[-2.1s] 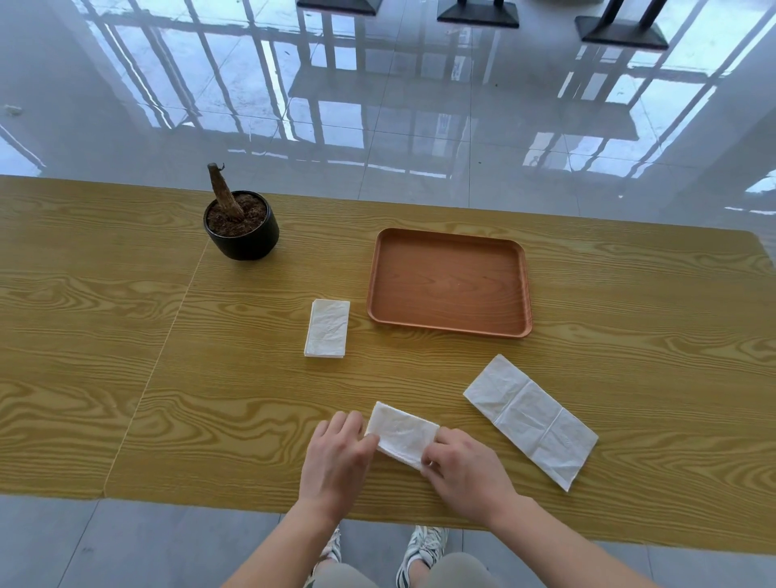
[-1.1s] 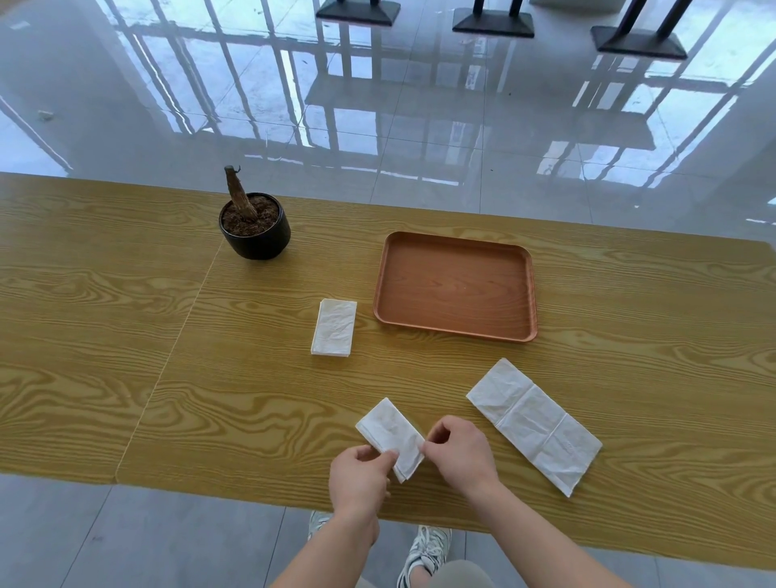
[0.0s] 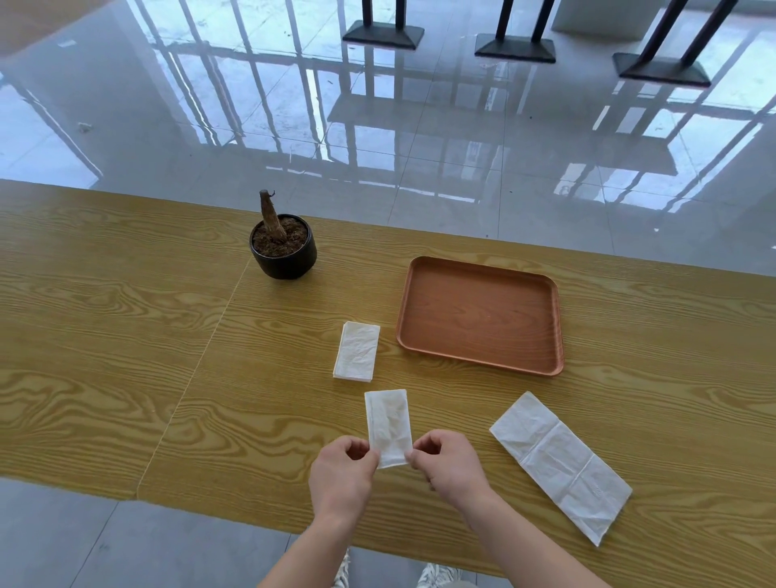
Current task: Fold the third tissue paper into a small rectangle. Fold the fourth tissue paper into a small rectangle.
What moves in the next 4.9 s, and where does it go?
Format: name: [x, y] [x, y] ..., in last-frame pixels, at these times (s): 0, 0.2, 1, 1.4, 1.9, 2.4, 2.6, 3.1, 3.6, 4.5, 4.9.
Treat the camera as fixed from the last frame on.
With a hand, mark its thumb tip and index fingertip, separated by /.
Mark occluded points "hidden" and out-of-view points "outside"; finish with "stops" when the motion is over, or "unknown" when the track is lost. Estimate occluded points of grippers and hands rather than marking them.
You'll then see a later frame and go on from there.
folded white tissue: [388, 427] [375, 399] [360, 345] stops
creased white tissue: [560, 464] [560, 464] [560, 464] [560, 464] [560, 464] [560, 464] [560, 464] [553, 456] [541, 454] [467, 442] [469, 444]
left hand: [379, 450]/[377, 456] [364, 418]/[362, 423] [342, 353]/[343, 354] [338, 358]/[336, 359] [343, 353]/[341, 354] [347, 353]/[345, 342] [374, 371]/[375, 357] [481, 423]/[483, 407] [491, 466]/[501, 433] [416, 499]/[425, 462] [424, 483]/[429, 451]
right hand: [406, 452]/[412, 461] [390, 422]/[396, 430] [370, 364]/[373, 369] [368, 369]/[372, 373] [367, 369]/[373, 371] [389, 365]/[392, 369] [419, 376]/[420, 382] [534, 459]/[538, 449] [554, 484]/[554, 458] [508, 428]/[511, 398] [516, 434]/[516, 428]

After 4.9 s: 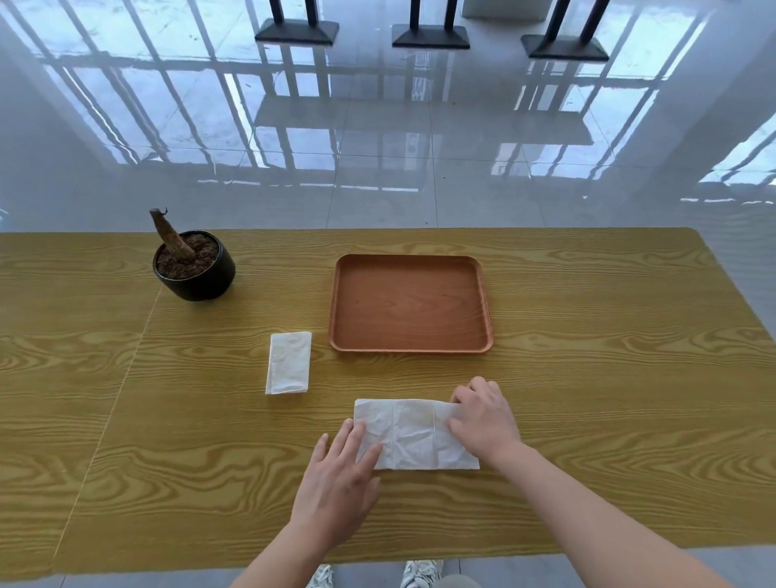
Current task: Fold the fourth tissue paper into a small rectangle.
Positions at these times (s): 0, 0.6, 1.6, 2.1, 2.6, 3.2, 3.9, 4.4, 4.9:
creased white tissue: [416, 434] [412, 434] [400, 428] [403, 434] [403, 434] [405, 436] [406, 449] [407, 454] [404, 457]
left hand: [371, 483]/[373, 450] [375, 490]/[381, 447] [376, 492]/[382, 452] [382, 498]/[386, 455] [383, 407]/[369, 399] [382, 407]/[375, 374] [387, 430]/[388, 430] [386, 475]/[378, 479] [370, 502]/[366, 505]
right hand: [455, 415]/[455, 409] [449, 414]/[456, 396] [419, 465]/[420, 461] [428, 477]/[422, 461] [426, 391]/[428, 378] [425, 397]/[428, 399] [428, 423]/[424, 421] [435, 451]/[427, 455] [431, 449]/[426, 444]

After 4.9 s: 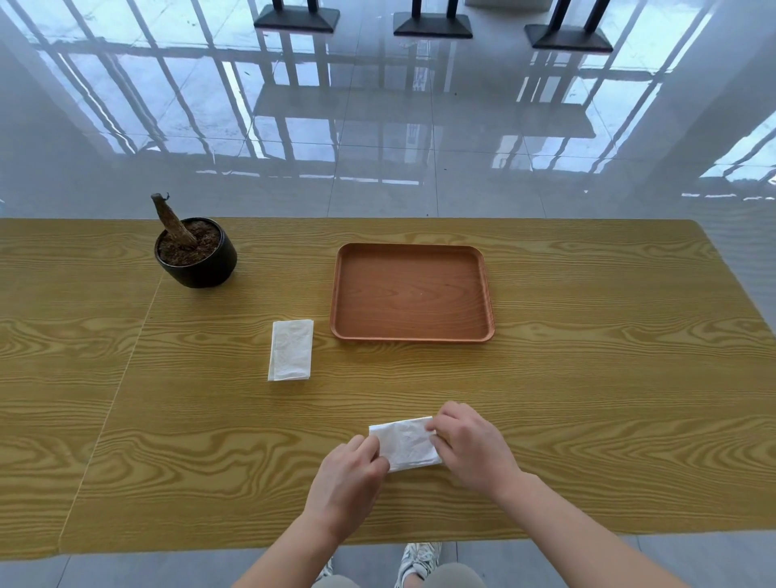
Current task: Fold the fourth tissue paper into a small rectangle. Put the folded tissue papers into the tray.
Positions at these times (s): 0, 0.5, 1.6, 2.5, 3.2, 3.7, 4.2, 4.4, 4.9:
creased white tissue: [405, 444] [410, 449] [403, 456] [391, 425] [362, 415] [309, 372] [290, 341] stops
left hand: [371, 486]/[367, 490] [405, 501]/[394, 443] [418, 533]/[421, 467] [401, 453]/[398, 488] [354, 445]/[354, 458] [296, 398]/[297, 401] [276, 361]/[275, 364] [274, 360]/[271, 365] [271, 366]/[266, 367]
right hand: [432, 435]/[427, 430] [429, 437]/[425, 427] [425, 436]/[430, 440] [417, 441]/[420, 442] [380, 441]/[387, 440] [324, 399]/[332, 399] [304, 362]/[310, 366] stops

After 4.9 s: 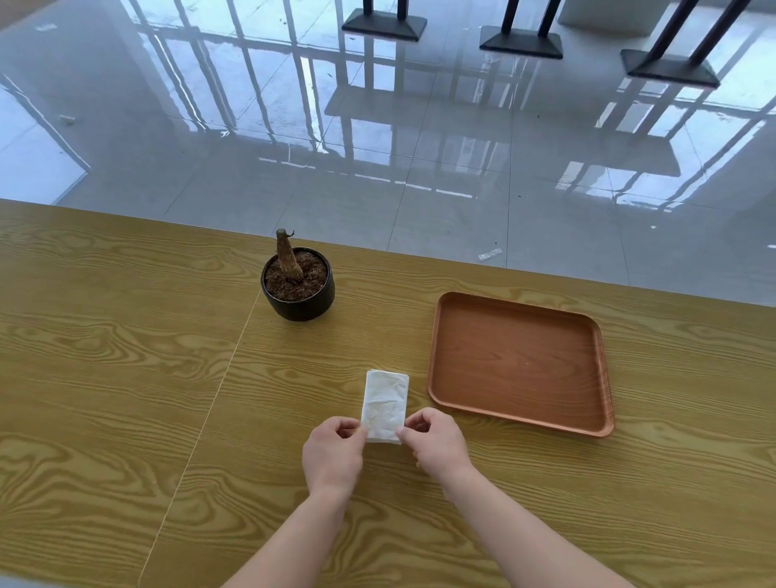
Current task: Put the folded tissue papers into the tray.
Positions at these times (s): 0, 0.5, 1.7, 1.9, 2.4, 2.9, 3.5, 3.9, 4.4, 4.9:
creased white tissue: [384, 405] [384, 406] [372, 426] [375, 434] [376, 435] [382, 429] [408, 422] [439, 414] [475, 368] [481, 327]
stack of folded white tissues: [384, 407] [384, 407] [372, 426] [376, 434] [376, 435] [382, 429] [407, 421] [439, 413] [472, 369] [478, 329]
left hand: [365, 425]/[360, 425] [369, 440]/[364, 449] [355, 433]/[345, 427] [354, 435]/[343, 430] [361, 432]/[353, 432] [369, 432]/[353, 417] [380, 431]/[373, 412] [410, 413]/[402, 404] [451, 366]/[449, 365] [458, 328]/[459, 326]
right hand: [397, 428]/[404, 429] [410, 403]/[410, 397] [400, 427]/[408, 440] [405, 442]/[413, 455] [410, 433]/[408, 439] [405, 437]/[405, 440] [433, 432]/[434, 435] [464, 428]/[463, 435] [502, 377]/[502, 383] [503, 335]/[502, 343]

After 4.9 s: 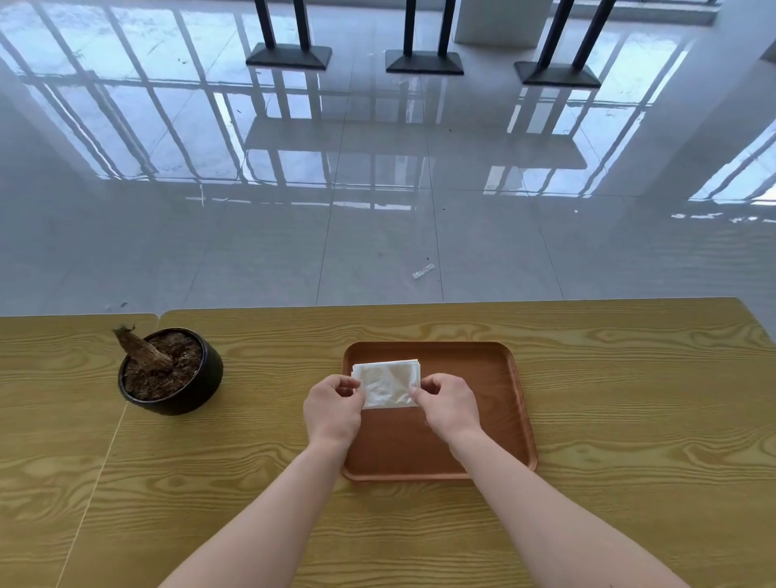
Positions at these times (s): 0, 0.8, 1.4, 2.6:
creased white tissue: [387, 383] [384, 371] [386, 372] [385, 365]
stack of folded white tissues: [387, 383] [384, 371] [386, 372] [385, 365]
left hand: [362, 389]/[362, 388] [363, 386]/[359, 371] [362, 393]/[364, 389] [359, 386]/[362, 374]
right hand: [412, 387]/[413, 396] [409, 373]/[418, 372] [409, 391]/[418, 387] [416, 380]/[421, 376]

